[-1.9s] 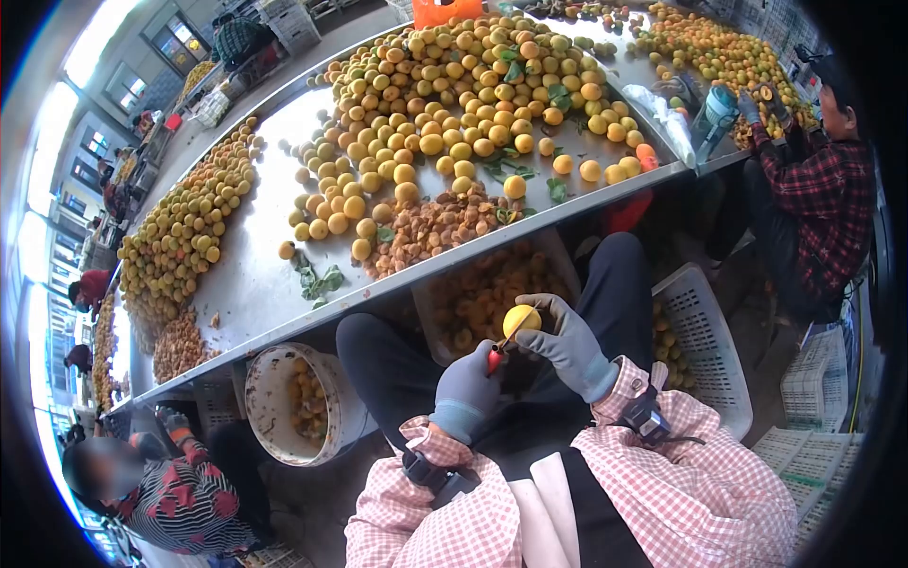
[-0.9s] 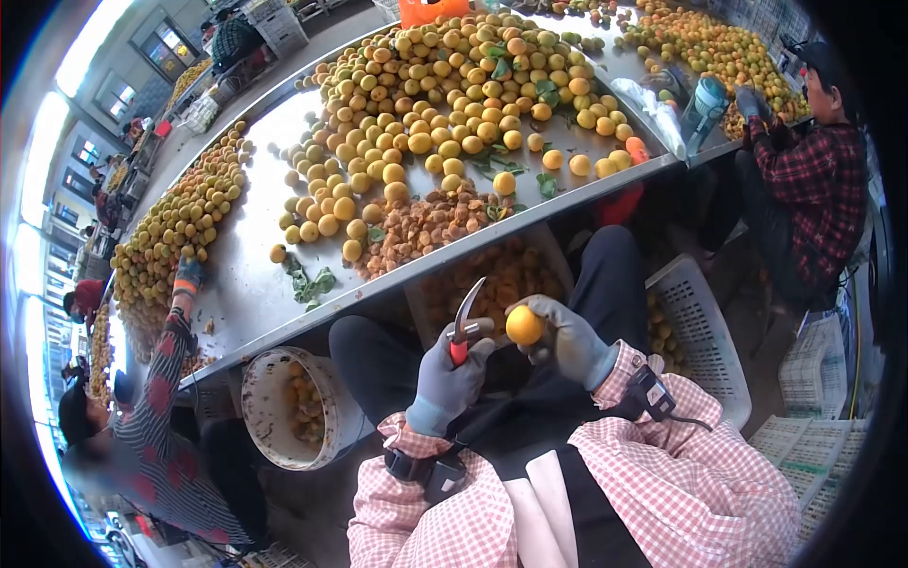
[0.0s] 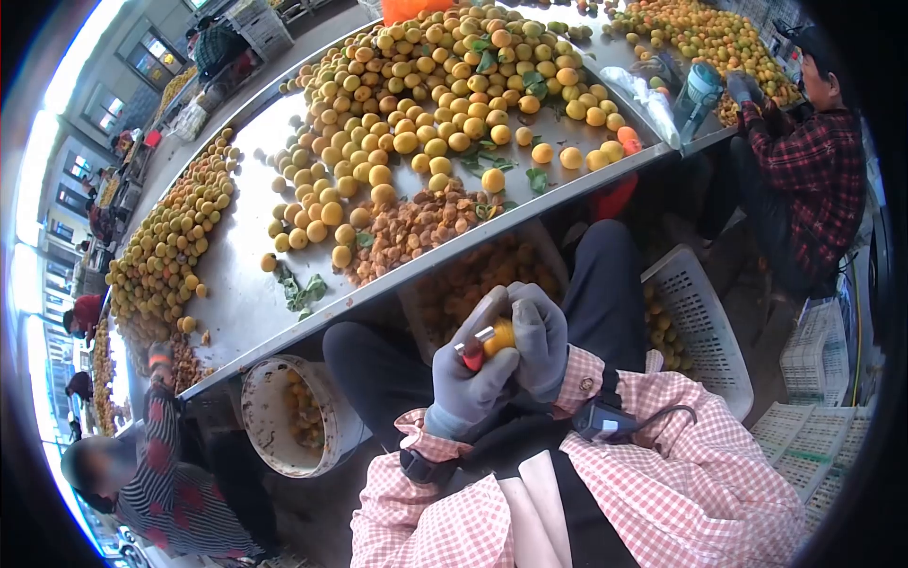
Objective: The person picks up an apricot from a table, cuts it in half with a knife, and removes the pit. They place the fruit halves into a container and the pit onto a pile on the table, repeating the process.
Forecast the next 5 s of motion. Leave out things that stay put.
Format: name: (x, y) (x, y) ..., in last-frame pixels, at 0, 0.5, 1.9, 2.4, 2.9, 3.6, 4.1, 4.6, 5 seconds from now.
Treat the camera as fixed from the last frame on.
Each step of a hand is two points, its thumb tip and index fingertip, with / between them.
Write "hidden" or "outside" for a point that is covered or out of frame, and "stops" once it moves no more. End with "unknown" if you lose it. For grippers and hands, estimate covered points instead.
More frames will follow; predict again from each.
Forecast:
red-handled curved knife: (475, 348) (482, 326) (487, 330) (455, 302) (436, 300) (477, 326) (491, 340) (491, 347) (468, 344)
yellow apricot: (499, 338) (494, 343) (505, 336) (497, 317) (468, 320) (503, 350) (506, 372) stops
left hand: (518, 360)/(496, 301) (520, 359)/(468, 286) (531, 353)/(495, 286) (472, 306)/(491, 279) (443, 304)/(486, 302) (495, 334)/(499, 334) (506, 350)/(505, 344) (509, 358)/(507, 350) (499, 343)/(500, 328)
right hand: (522, 306)/(503, 321) (496, 305)/(493, 312) (516, 292)/(505, 305) (511, 301)/(504, 311) (502, 296)/(497, 271) (500, 332)/(492, 314) (508, 367)/(488, 339) (515, 377)/(488, 344) (508, 363)/(503, 361)

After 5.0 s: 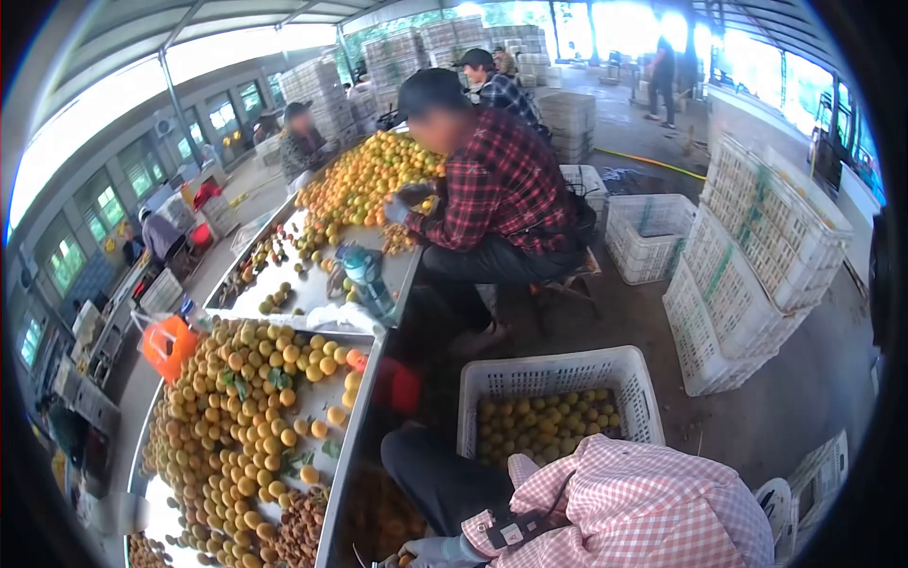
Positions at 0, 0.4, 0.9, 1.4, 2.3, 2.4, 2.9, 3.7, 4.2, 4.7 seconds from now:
left hand: (394, 566)/(387, 558) (394, 557)/(396, 555) outside outside outside outside outside outside outside outside
right hand: outside (412, 559)/(404, 562) outside outside outside outside outside outside outside outside

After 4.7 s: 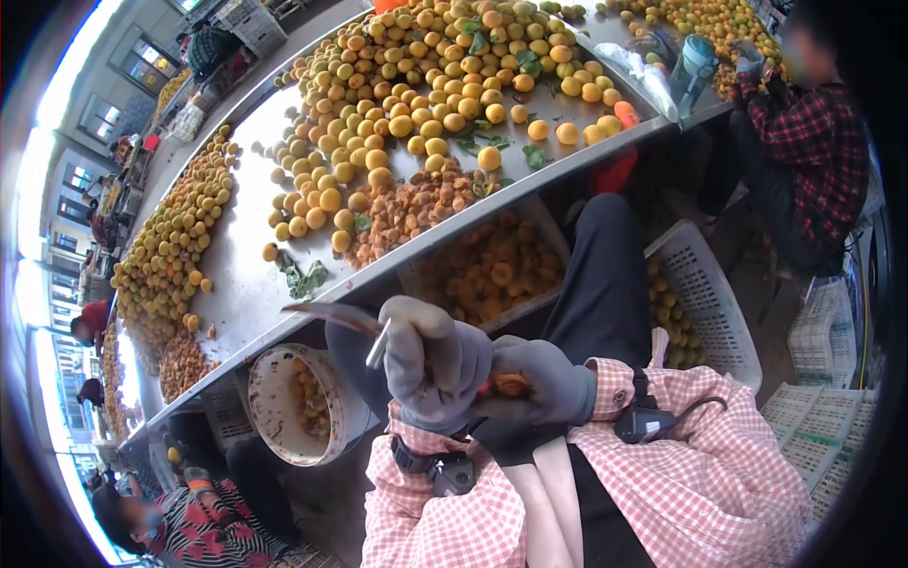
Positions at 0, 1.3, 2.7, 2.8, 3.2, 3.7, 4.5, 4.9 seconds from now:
red-handled curved knife: (386, 334) (389, 344) (432, 323) (436, 325) (431, 315) (474, 317) (505, 317) (482, 319)
yellow apricot: (380, 177) (380, 177) (380, 177) (380, 177) (377, 157) (497, 315) (532, 321) (525, 323)
left hand: (380, 330)/(436, 328) (375, 318)/(398, 311) (435, 299)/(445, 300) (441, 304)/(451, 303) (444, 304)/(452, 301) (483, 326)/(473, 306) (508, 338)/(490, 308) (484, 330)/(495, 323)
right hand: (482, 410)/(477, 368) (502, 238)/(499, 242) (397, 171)/(386, 163) (387, 171)/(368, 165) (367, 171)/(373, 150) (476, 299)/(475, 307) (514, 329)/(506, 312) (514, 345)/(504, 304)

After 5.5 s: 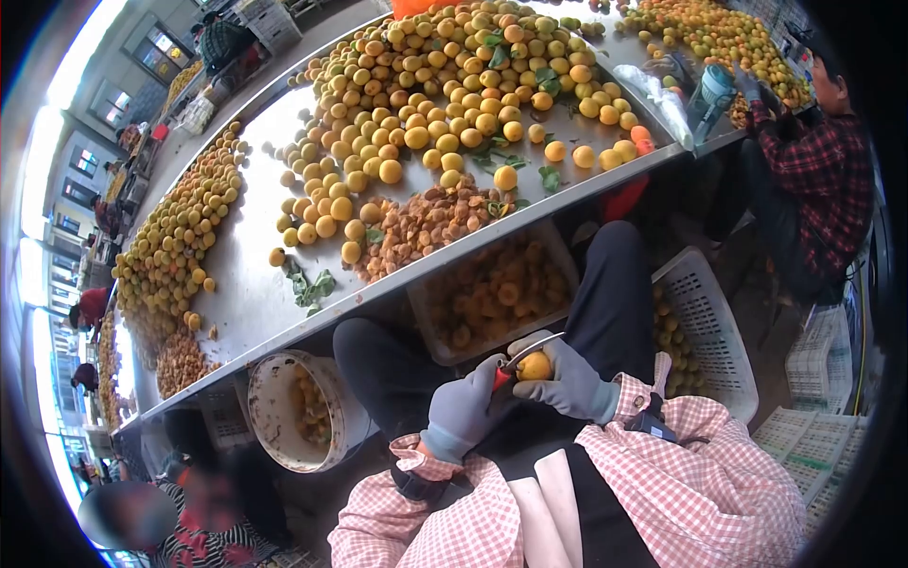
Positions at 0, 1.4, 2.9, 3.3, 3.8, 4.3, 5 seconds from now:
red-handled curved knife: (505, 371) (501, 344) (500, 348) (499, 347) (498, 344) (493, 343) (487, 350)
yellow apricot: (533, 368) (552, 322) (529, 319) (530, 318) (523, 321) (513, 323) (517, 315)
left hand: (515, 393)/(500, 357) (514, 365)/(501, 340) (501, 356)/(491, 345) (498, 358)/(488, 345) (498, 359)/(485, 346) (493, 360)/(481, 347) (492, 365)/(479, 358)
right hand: (516, 393)/(516, 355) (562, 332)/(539, 288) (520, 341)/(521, 297) (534, 326)/(522, 298) (539, 331)/(516, 296) (520, 330)/(506, 304) (539, 304)/(519, 305)

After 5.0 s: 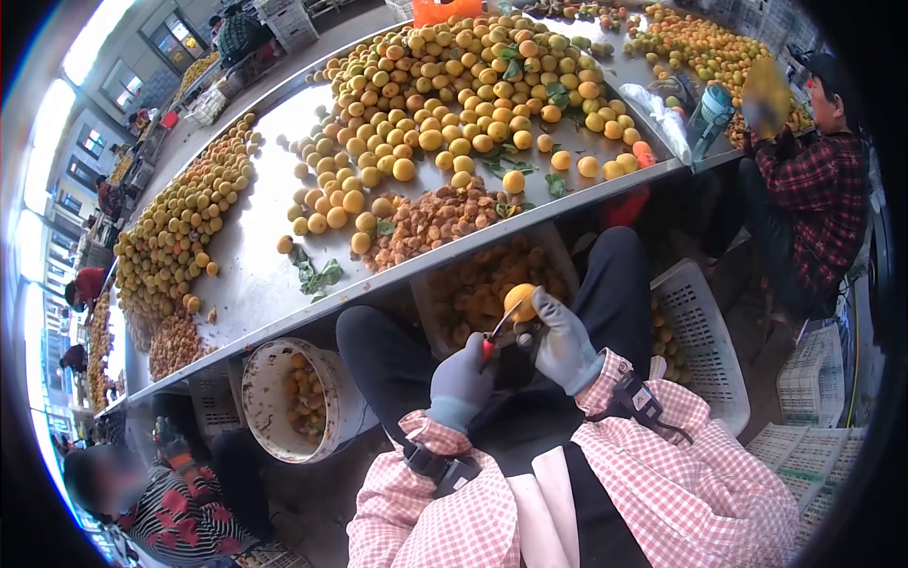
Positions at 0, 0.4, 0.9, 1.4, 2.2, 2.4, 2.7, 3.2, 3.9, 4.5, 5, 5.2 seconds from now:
red-handled curved knife: (491, 339) (473, 318) (515, 321) (530, 318) (448, 278) (474, 285) (456, 300) (445, 308) (443, 319) (428, 326) (429, 334) (423, 332)
yellow apricot: (522, 302) (528, 328) (519, 343) (518, 335) (468, 311) (493, 323) (524, 364) (522, 375) (520, 374) (512, 370) stops
left hand: (495, 354)/(482, 347) (498, 334)/(488, 314) (546, 363)/(516, 291) (550, 347)/(537, 268) (423, 294)/(474, 290) (468, 292)/(485, 276) (478, 306)/(479, 285) (457, 294)/(473, 267) (427, 289)/(446, 268) (419, 298)/(454, 291) (449, 325)/(479, 328) (437, 317)/(470, 315)
right hand: (544, 293)/(525, 295) (540, 298)/(522, 307) (512, 319)/(496, 327) (507, 310)/(498, 313) (510, 283)/(514, 274) (492, 319)/(478, 303) (513, 361)/(497, 360) (507, 354)/(493, 357) (509, 350)/(497, 359) (507, 361)/(494, 356) (498, 381)/(493, 360) (496, 380)/(492, 356)

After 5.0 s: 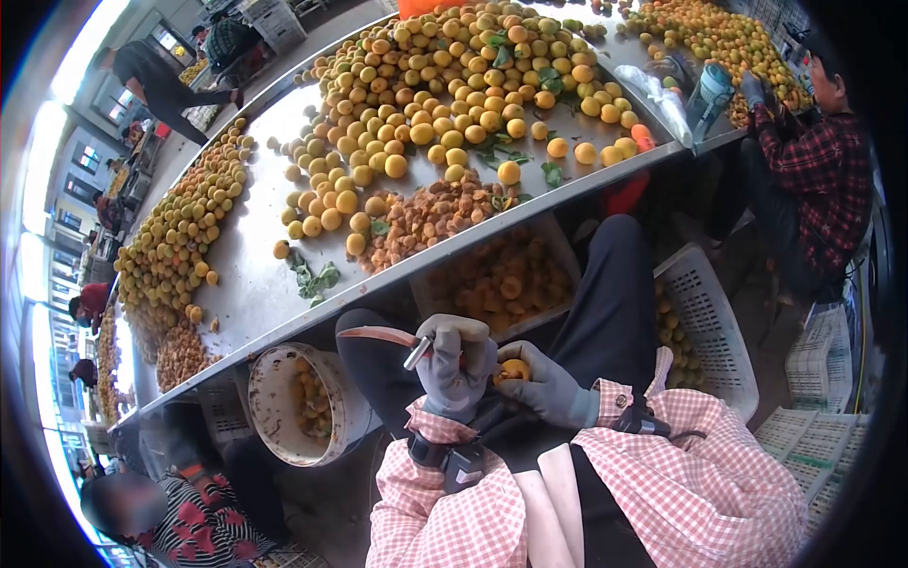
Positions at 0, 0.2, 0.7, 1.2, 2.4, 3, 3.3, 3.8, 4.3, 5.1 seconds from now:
red-handled curved knife: (421, 344) (417, 340) (428, 342) (417, 321) (407, 312) (433, 312) (443, 319) (510, 339) (498, 345) (516, 374)
yellow apricot: (396, 166) (396, 166) (396, 166) (396, 166) (396, 166) (387, 157) (456, 267) (539, 322) (552, 349) (541, 366)
left hand: (441, 335)/(473, 335) (429, 325)/(464, 320) (451, 342)/(483, 334) (433, 304)/(463, 309) (423, 302)/(442, 309) (451, 308)/(455, 313) (459, 311)/(457, 311) (519, 354)/(519, 342) (515, 367)/(513, 348) (519, 392)/(515, 365)
right hand: (498, 385)/(492, 362) (496, 383)/(491, 358) (492, 387)/(485, 372) (491, 379)/(488, 352) (437, 198)/(438, 174) (391, 150)/(385, 150) (449, 253)/(441, 254) (533, 303)/(518, 314) (540, 372)/(534, 336) (523, 395)/(523, 352)

